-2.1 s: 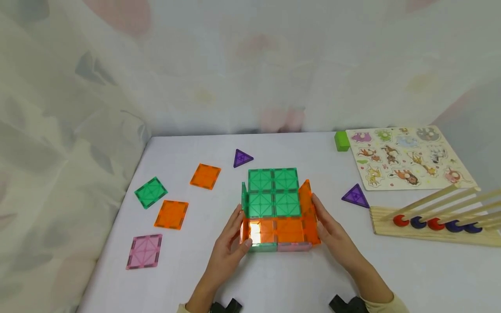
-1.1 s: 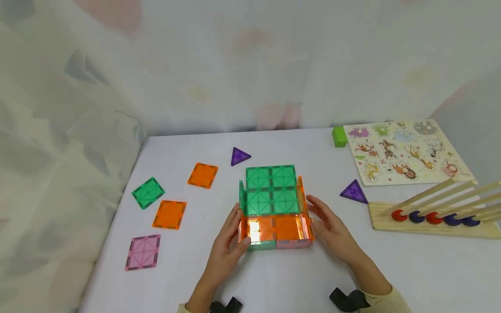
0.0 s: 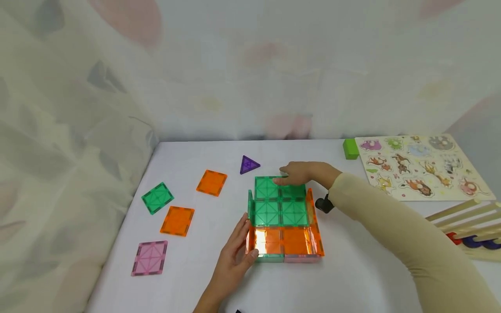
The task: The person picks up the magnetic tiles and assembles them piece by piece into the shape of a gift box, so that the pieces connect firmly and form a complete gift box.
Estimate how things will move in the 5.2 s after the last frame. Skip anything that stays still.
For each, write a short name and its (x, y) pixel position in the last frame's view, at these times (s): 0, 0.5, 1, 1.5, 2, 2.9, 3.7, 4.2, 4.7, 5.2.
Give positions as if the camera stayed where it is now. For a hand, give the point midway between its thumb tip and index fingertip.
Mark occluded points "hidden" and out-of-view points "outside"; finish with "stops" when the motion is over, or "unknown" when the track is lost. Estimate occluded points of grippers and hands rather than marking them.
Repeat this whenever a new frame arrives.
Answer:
left hand: (249, 236) (249, 236) (249, 236) (249, 235) (252, 240) (252, 240) (251, 241) (207, 216) (176, 222) (179, 218)
right hand: (272, 176) (270, 178) (264, 182) (263, 190) (277, 185) (302, 190) (310, 206) (322, 216) (327, 222) (327, 222)

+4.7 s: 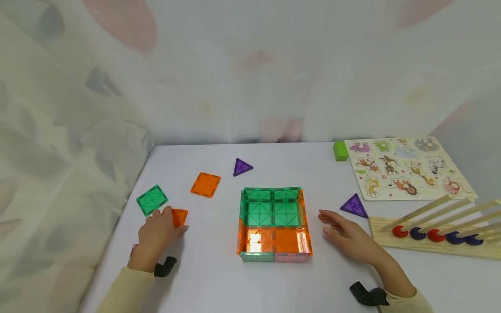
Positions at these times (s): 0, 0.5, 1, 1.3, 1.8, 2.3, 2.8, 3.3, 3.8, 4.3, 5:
orange square tile: (175, 220) (179, 217) (220, 200) (242, 193) (279, 196) (289, 199) stops
orange square tile: (205, 184) (205, 184) (205, 184) (205, 184) (205, 184) (205, 184) (205, 184) (205, 184) (205, 184) (207, 185) (215, 183)
left hand: (169, 222) (172, 218) (215, 201) (238, 193) (278, 197) (284, 203) (285, 208) (281, 200) (201, 181) (200, 185) (210, 186)

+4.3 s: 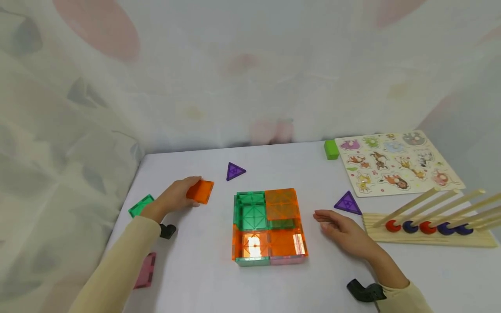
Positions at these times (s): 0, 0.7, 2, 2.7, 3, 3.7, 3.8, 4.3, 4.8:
orange square tile: (200, 191) (207, 188) (250, 205) stops
green square tile: (142, 206) (142, 206) (142, 206) (142, 206) (142, 206) (146, 208) (145, 207) (158, 206) (199, 197)
left hand: (193, 192) (203, 192) (246, 209) (247, 208) (236, 200) (139, 208) (140, 209) (153, 206) (197, 202)

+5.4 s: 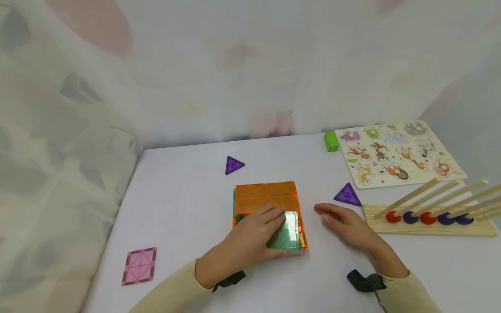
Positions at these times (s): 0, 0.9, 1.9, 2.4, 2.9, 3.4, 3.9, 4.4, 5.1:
pink square tile: (139, 266) (139, 266) (139, 266) (139, 266) (139, 266) (135, 268) (163, 246) (225, 231) (252, 232)
left hand: (283, 237) (288, 236) (289, 235) (225, 211) (136, 250) (138, 261) (170, 241) (231, 235) (257, 241)

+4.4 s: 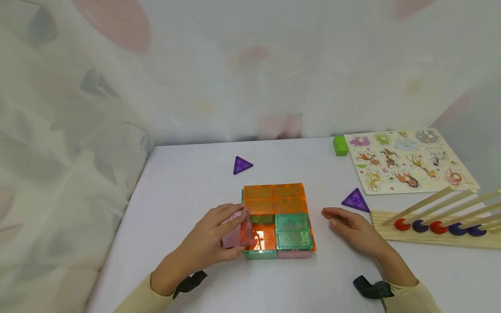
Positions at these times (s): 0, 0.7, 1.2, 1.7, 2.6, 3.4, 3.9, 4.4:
pink square tile: (236, 229) (260, 231) stops
purple triangle tile: (355, 201) (355, 201) (355, 201) (353, 199) (344, 203) (270, 201) (254, 211) (257, 213)
left hand: (239, 234) (264, 241) (258, 248) (205, 211) (189, 210) (193, 212) stops
right hand: (321, 217) (322, 217) (322, 217) (337, 204) (339, 203) (272, 201) (252, 214) (262, 202)

